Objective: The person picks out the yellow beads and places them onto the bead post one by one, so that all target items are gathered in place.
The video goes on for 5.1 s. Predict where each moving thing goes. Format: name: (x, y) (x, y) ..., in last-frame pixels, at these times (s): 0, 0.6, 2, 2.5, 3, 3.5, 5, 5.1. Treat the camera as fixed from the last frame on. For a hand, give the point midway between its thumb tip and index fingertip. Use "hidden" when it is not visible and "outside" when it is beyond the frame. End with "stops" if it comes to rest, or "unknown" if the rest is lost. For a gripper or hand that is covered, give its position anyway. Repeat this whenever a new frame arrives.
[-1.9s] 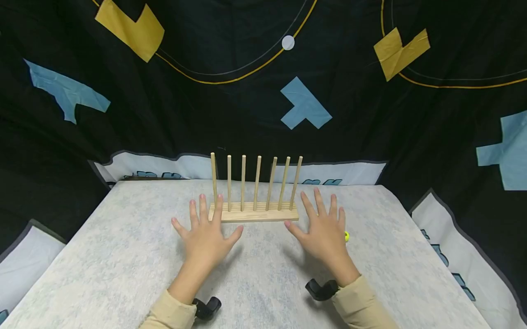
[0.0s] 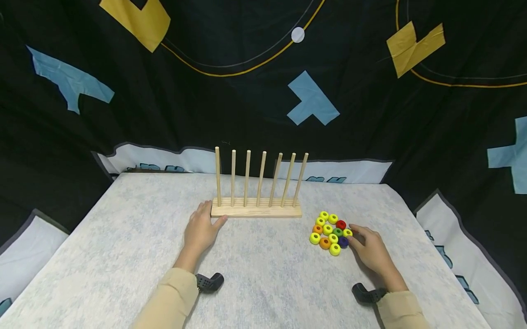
yellow bead: (348, 233) (348, 233) (303, 209) (265, 197) (238, 173) (230, 148) (212, 151) (221, 196)
right hand: (341, 229) (340, 229) (296, 207) (259, 197) (234, 172) (228, 149) (211, 145) (212, 144)

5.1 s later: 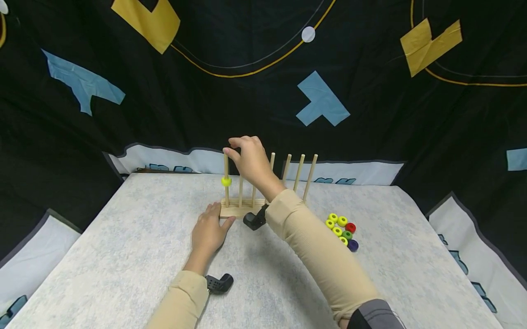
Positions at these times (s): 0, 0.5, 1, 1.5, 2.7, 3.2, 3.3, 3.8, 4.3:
right hand: (220, 145) (230, 144) (238, 169) (258, 208) (337, 207) (336, 214) (336, 215) (335, 216) (336, 210)

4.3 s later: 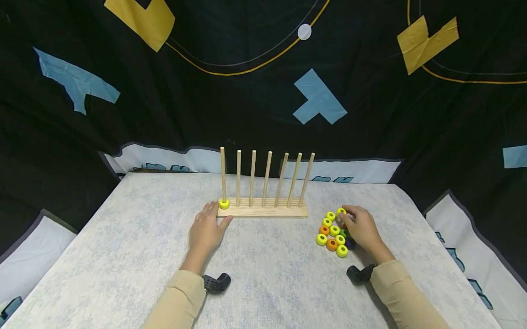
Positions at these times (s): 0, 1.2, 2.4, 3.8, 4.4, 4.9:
yellow bead: (341, 212) (294, 207) (250, 149) (224, 199) stops
right hand: (333, 209) (287, 205) (243, 148) (216, 142) (224, 147) (226, 174)

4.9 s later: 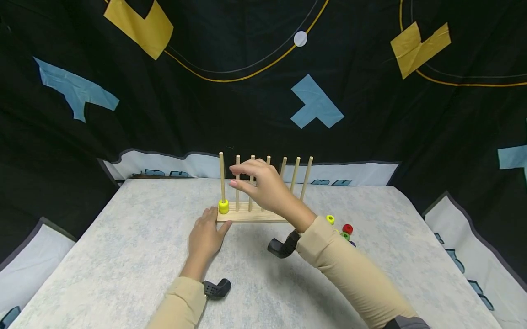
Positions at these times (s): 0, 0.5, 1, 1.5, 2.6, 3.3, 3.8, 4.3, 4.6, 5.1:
yellow bead: (330, 219) (330, 219) (330, 219) hidden (329, 219) (330, 212) (308, 209) (284, 206) (273, 201) (262, 174)
right hand: (225, 178) (241, 209) (268, 213) (304, 205) (321, 216) (322, 210) (300, 207) (276, 205) (265, 201) (255, 174)

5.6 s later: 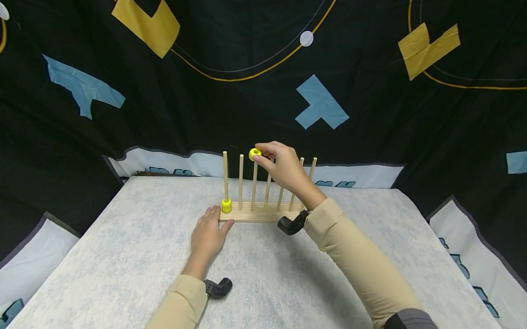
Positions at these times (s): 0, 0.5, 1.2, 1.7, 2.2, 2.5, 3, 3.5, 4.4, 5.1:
yellow bead: (254, 154) (237, 147) (224, 149) (226, 197) stops
right hand: (248, 153) (230, 145) (218, 148) (222, 148) (230, 155) (237, 171) (255, 209) (296, 212) (319, 222) (320, 221)

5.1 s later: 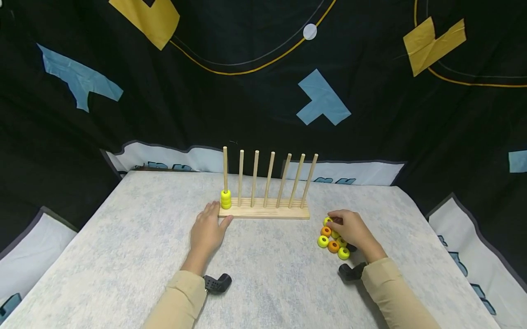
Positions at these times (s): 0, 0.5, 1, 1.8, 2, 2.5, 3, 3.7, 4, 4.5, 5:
yellow bead: (327, 221) (328, 221) (327, 215) (284, 208) (276, 199) (258, 170) (251, 145) (228, 142) (224, 143) (224, 146) (223, 152)
right hand: (320, 218) (319, 219) (317, 212) (275, 206) (266, 197) (252, 170) (244, 144) (222, 141) (218, 142) (218, 145) (217, 146)

